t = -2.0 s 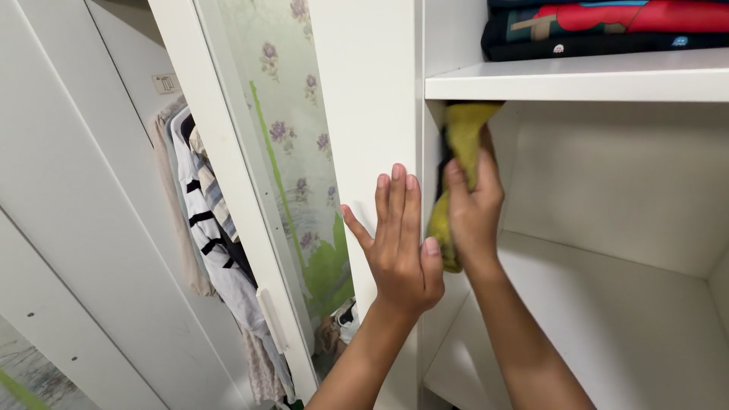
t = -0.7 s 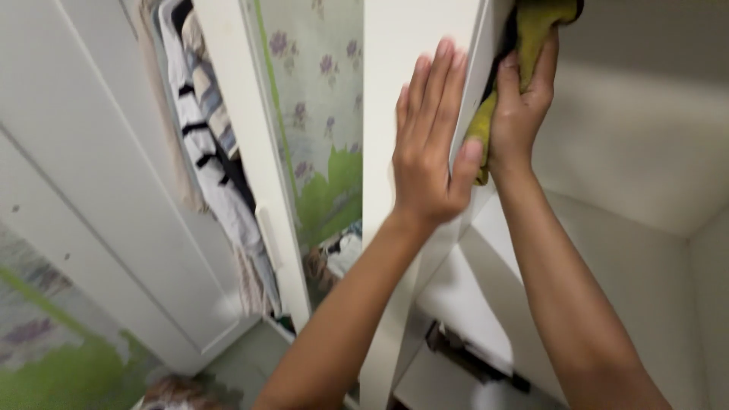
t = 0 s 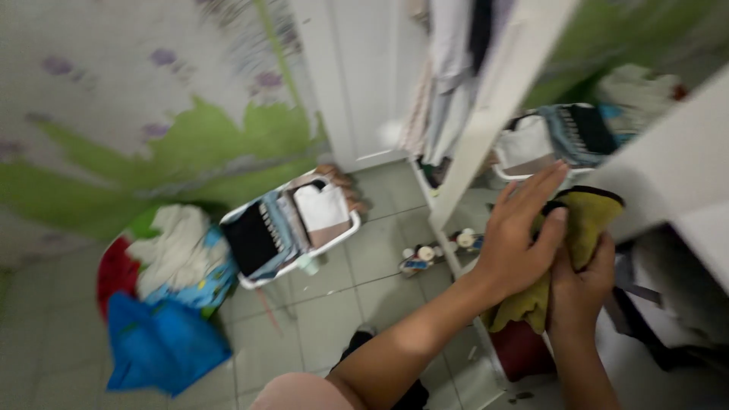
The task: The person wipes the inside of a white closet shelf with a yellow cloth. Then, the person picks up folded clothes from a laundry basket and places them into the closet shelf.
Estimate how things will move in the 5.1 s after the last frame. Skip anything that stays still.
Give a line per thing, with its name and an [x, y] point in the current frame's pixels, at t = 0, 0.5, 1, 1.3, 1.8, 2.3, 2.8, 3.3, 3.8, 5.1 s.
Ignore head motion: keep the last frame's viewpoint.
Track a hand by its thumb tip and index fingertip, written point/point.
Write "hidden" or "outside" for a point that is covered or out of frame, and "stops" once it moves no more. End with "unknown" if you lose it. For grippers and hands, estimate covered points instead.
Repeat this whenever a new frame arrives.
yellow cleaning cloth: [564, 251] [489, 312] [551, 325] [581, 348] stops
folded stack of black and blue shirts: [257, 237] [257, 237] [257, 237] [257, 237] [257, 237] [257, 237] [257, 237] [268, 224] [272, 220] [422, 239]
left hand: [565, 214]/[567, 173] [448, 261]/[453, 248] [489, 272]/[495, 263] [485, 276]/[488, 267] [381, 239]/[380, 231] [290, 241]/[286, 235] [289, 249]/[270, 228] [284, 242]/[273, 226] [263, 268]/[278, 262] [387, 230]/[391, 222]
right hand: [563, 234]/[579, 219] [486, 289]/[505, 284] [539, 314]/[547, 301] [517, 300]/[518, 301] [392, 244]/[392, 241] [309, 241]/[308, 240] [293, 227]/[293, 238] [284, 219]/[281, 232] [281, 222]/[281, 226] [452, 239]/[442, 244]

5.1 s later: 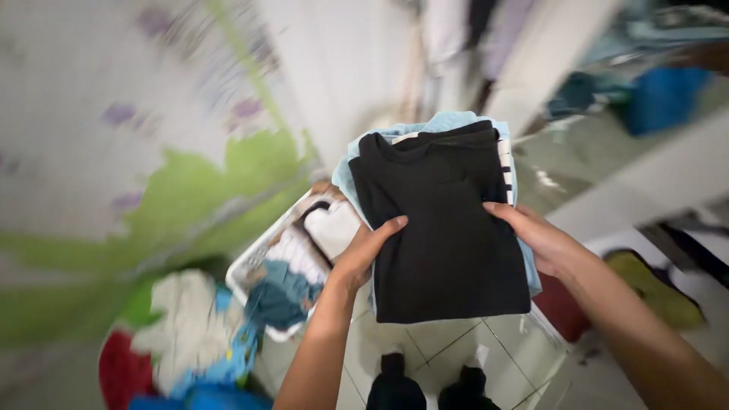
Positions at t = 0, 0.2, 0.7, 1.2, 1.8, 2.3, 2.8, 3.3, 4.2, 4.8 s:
folded stack of black and blue shirts: [442, 219] [513, 205] outside outside outside outside outside hidden hidden hidden
left hand: [401, 222]/[397, 210] [474, 192]/[460, 178] outside outside outside outside outside outside/[727, 78] [290, 274]/[287, 267] [303, 265]/[294, 267]
right hand: [486, 206]/[469, 217] [585, 201]/[558, 206] outside outside outside outside outside outside [305, 255]/[310, 253] [310, 260]/[319, 234]

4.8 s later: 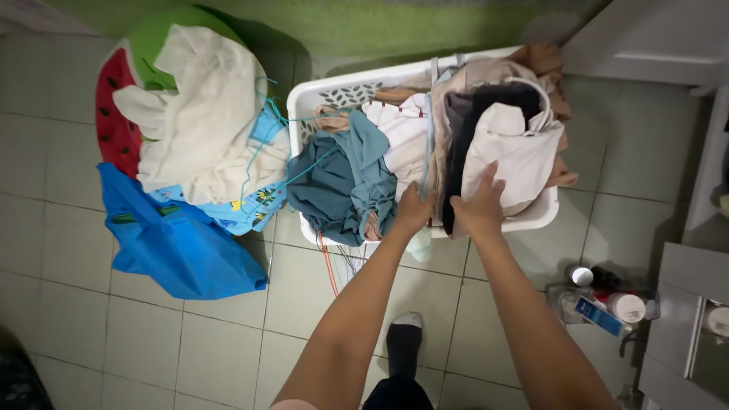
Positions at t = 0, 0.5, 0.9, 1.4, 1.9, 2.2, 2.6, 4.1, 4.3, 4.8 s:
folded stack of cream and tan clothes: [501, 148] [478, 147] [463, 142] [446, 152] [435, 179] [453, 208] [627, 365] hidden hidden hidden
left hand: [434, 193]/[413, 182] [456, 204]/[410, 188] [435, 177]/[417, 183] [393, 177]/[400, 184] [406, 179]/[396, 175] [413, 210]/[404, 205] [545, 366]/[520, 329] unknown
right hand: [455, 200]/[498, 162] [460, 160]/[463, 150] [465, 148]/[459, 135] [520, 165]/[484, 167] [458, 181]/[457, 181] [490, 218]/[487, 200] outside/[703, 376] unknown

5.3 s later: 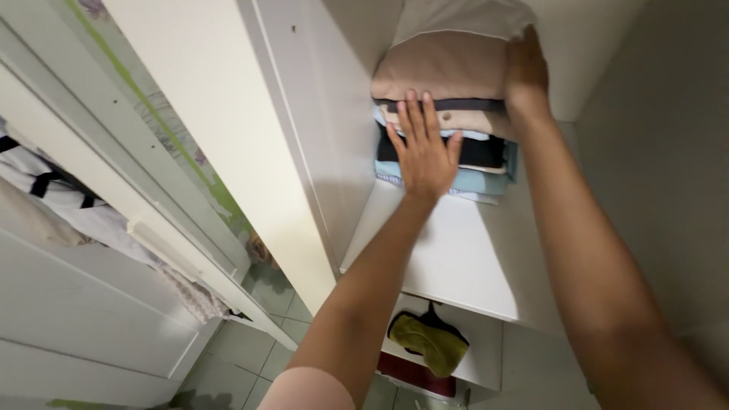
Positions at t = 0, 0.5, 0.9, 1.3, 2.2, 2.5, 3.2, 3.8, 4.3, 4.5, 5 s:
folded stack of cream and tan clothes: [450, 68] [436, 113] [436, 113] hidden hidden hidden hidden hidden hidden hidden hidden
folded stack topped with black shorts: hidden hidden hidden hidden [410, 263] [410, 263] [424, 251] [432, 247] [439, 289] [442, 305] [442, 381]
left hand: [460, 128]/[423, 93] [424, 209]/[410, 168] [339, 320]/[347, 295] [332, 383]/[343, 365] [404, 273]/[410, 266] [416, 239]/[416, 225] [423, 242]/[420, 222] [400, 225]/[417, 221] [387, 239]/[409, 236] [379, 261]/[399, 258] [353, 356]/[359, 343]
right hand: [515, 34]/[530, 19] [495, 142]/[497, 124] [453, 295]/[455, 267] [416, 379]/[410, 365] [454, 257]/[450, 250] [464, 225]/[462, 223] [458, 200]/[440, 192] [469, 212]/[457, 204] [478, 285]/[482, 266] [485, 312]/[486, 284] outside/[472, 401]

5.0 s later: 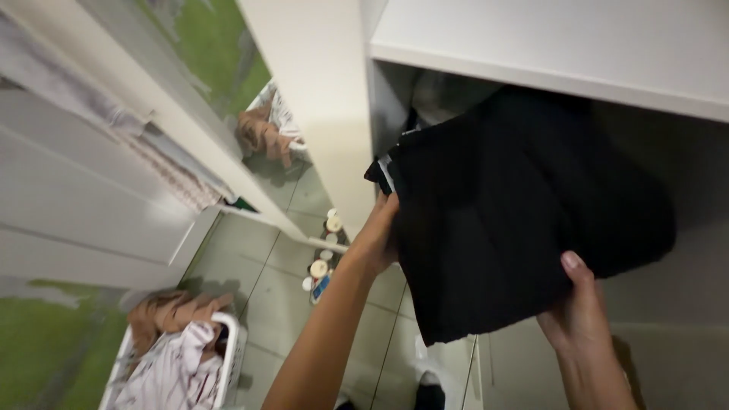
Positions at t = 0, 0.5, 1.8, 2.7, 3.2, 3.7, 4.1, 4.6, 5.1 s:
folded stack topped with black shorts: [513, 216] [420, 292] outside outside stops
folded stack topped with light jeans: [492, 98] [492, 98] [492, 98] [492, 98] [492, 98] [492, 98] [492, 98] [400, 188] [413, 158]
left hand: [400, 187]/[397, 185] [296, 340]/[301, 304] outside outside [166, 408]/[152, 392] [334, 274]/[333, 261] [379, 179]/[381, 186] [375, 146]/[382, 154] [393, 127]/[396, 137]
right hand: [565, 253]/[541, 242] [477, 328]/[464, 313] outside outside [183, 369]/[177, 354] [378, 253]/[377, 243] [467, 173]/[449, 180] [478, 146]/[458, 140] [475, 126]/[470, 131]

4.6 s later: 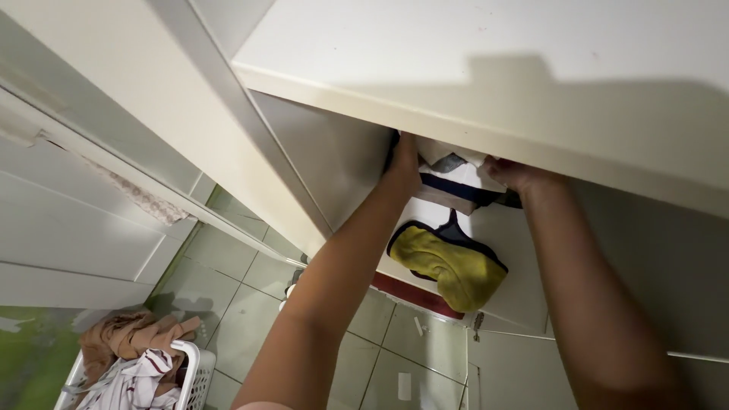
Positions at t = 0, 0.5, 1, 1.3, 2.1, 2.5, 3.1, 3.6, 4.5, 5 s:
folded stack topped with light jeans: [450, 154] [469, 116] [491, 19] outside [487, 152] [168, 394] outside outside outside outside
left hand: [408, 117]/[412, 131] [434, 93]/[431, 111] [419, 11]/[438, 40] outside/[443, 16] [388, 134]/[440, 147] [192, 404]/[269, 301] outside outside outside outside
right hand: [537, 116]/[510, 110] [536, 91]/[522, 102] outside/[544, 7] outside [623, 163]/[628, 126] [507, 340]/[501, 268] [223, 372]/[237, 316] [62, 402]/[61, 382] [119, 395]/[140, 368] [107, 389]/[111, 377]

